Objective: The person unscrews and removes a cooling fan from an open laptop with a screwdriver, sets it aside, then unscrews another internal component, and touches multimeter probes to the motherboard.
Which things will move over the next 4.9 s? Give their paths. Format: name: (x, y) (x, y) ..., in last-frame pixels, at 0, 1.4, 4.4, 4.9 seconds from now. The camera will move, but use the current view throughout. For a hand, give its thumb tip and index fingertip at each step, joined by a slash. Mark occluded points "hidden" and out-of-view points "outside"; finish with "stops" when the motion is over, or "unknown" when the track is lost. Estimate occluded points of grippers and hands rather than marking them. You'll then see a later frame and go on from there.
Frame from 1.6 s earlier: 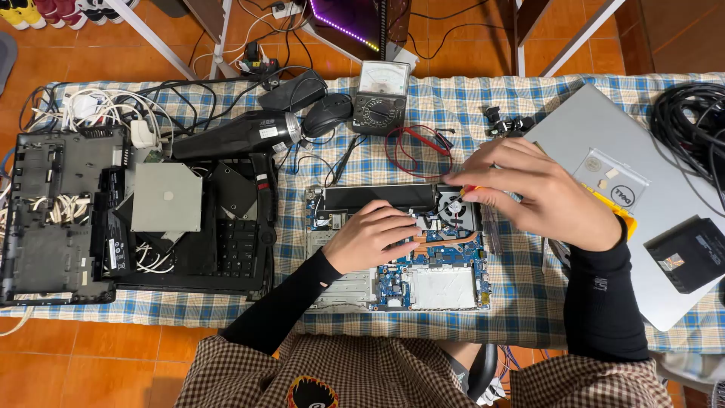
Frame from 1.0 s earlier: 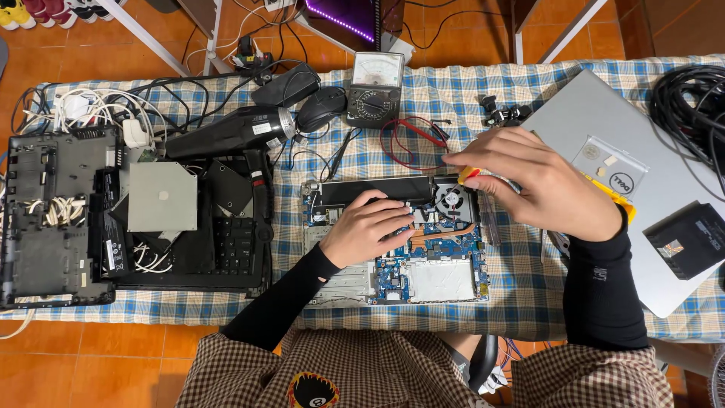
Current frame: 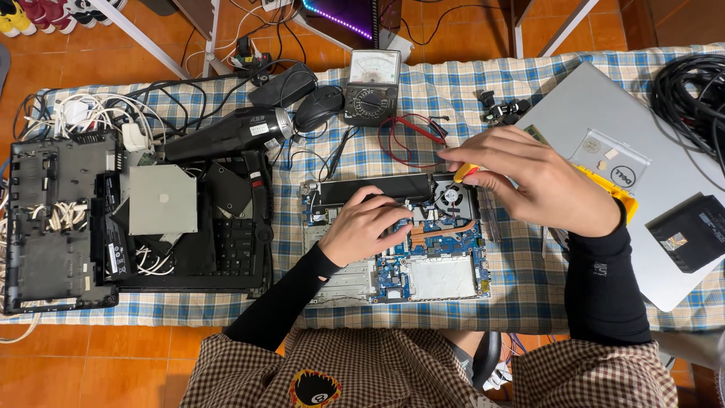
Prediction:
red and yellow screwdriver: (459, 177) (503, 139) (712, 178) (702, 171)
right hand: (465, 185)/(445, 155) (510, 157)/(507, 134) outside outside

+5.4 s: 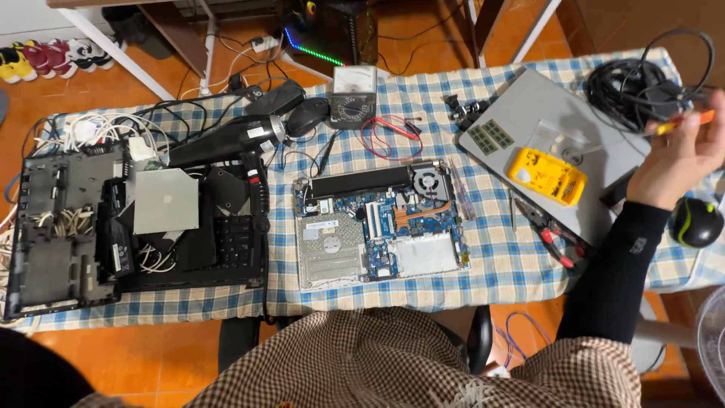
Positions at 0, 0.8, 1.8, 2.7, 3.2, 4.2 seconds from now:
red and yellow screwdriver: (650, 133) (457, 93) (434, 118) (431, 130) (437, 117) (438, 115)
left hand: (149, 243)/(105, 247) (438, 233)/(425, 187) (441, 220)/(419, 186) (440, 217)/(423, 187) (436, 222)/(419, 185) (435, 221)/(420, 186)
right hand: (692, 117)/(715, 95) (460, 87)/(465, 64) (431, 121)/(433, 105) (427, 134)/(432, 111) (436, 119)/(438, 101) (434, 118)/(437, 99)

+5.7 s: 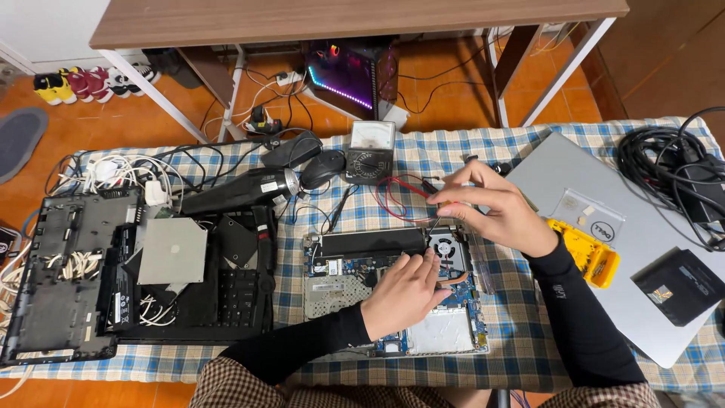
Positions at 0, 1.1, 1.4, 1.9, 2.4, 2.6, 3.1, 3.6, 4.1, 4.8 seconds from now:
red and yellow screwdriver: (442, 211) (445, 205) (448, 206) (456, 209) (441, 208) (441, 210) (442, 209) (438, 207) (444, 216) (446, 215)
left hand: (445, 294)/(433, 256) (441, 286)/(431, 259) (442, 287)/(431, 259) (446, 287)/(442, 266) (444, 285)/(435, 258) (442, 285)/(435, 257) (441, 284)/(433, 257) (445, 299)/(434, 257) (435, 315)/(431, 256) (436, 307)/(433, 255)
right hand: (445, 219)/(433, 201) (442, 218)/(433, 192) (452, 212)/(437, 191) (458, 214)/(445, 198) (442, 213)/(430, 194) (448, 211)/(427, 195) (449, 205)/(431, 197) (442, 217)/(428, 196) stops

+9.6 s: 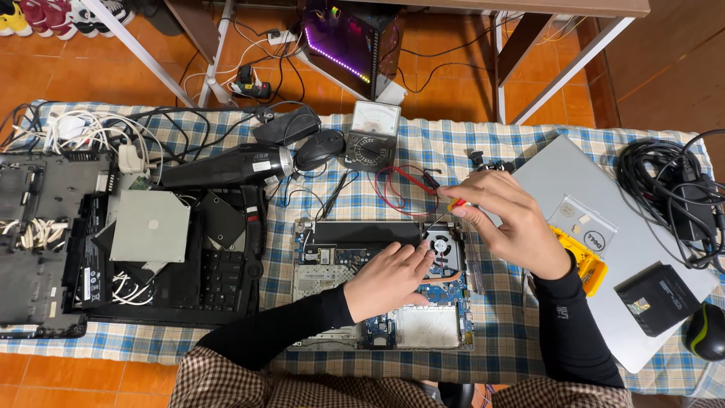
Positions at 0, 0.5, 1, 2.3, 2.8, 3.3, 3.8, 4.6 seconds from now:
right hand: (453, 212)/(443, 191) (448, 218)/(441, 195) (444, 223)/(439, 200) (450, 215)/(443, 194) (448, 220)/(442, 197) (452, 217)/(444, 194) (452, 214)/(444, 192) (451, 227)/(444, 197)

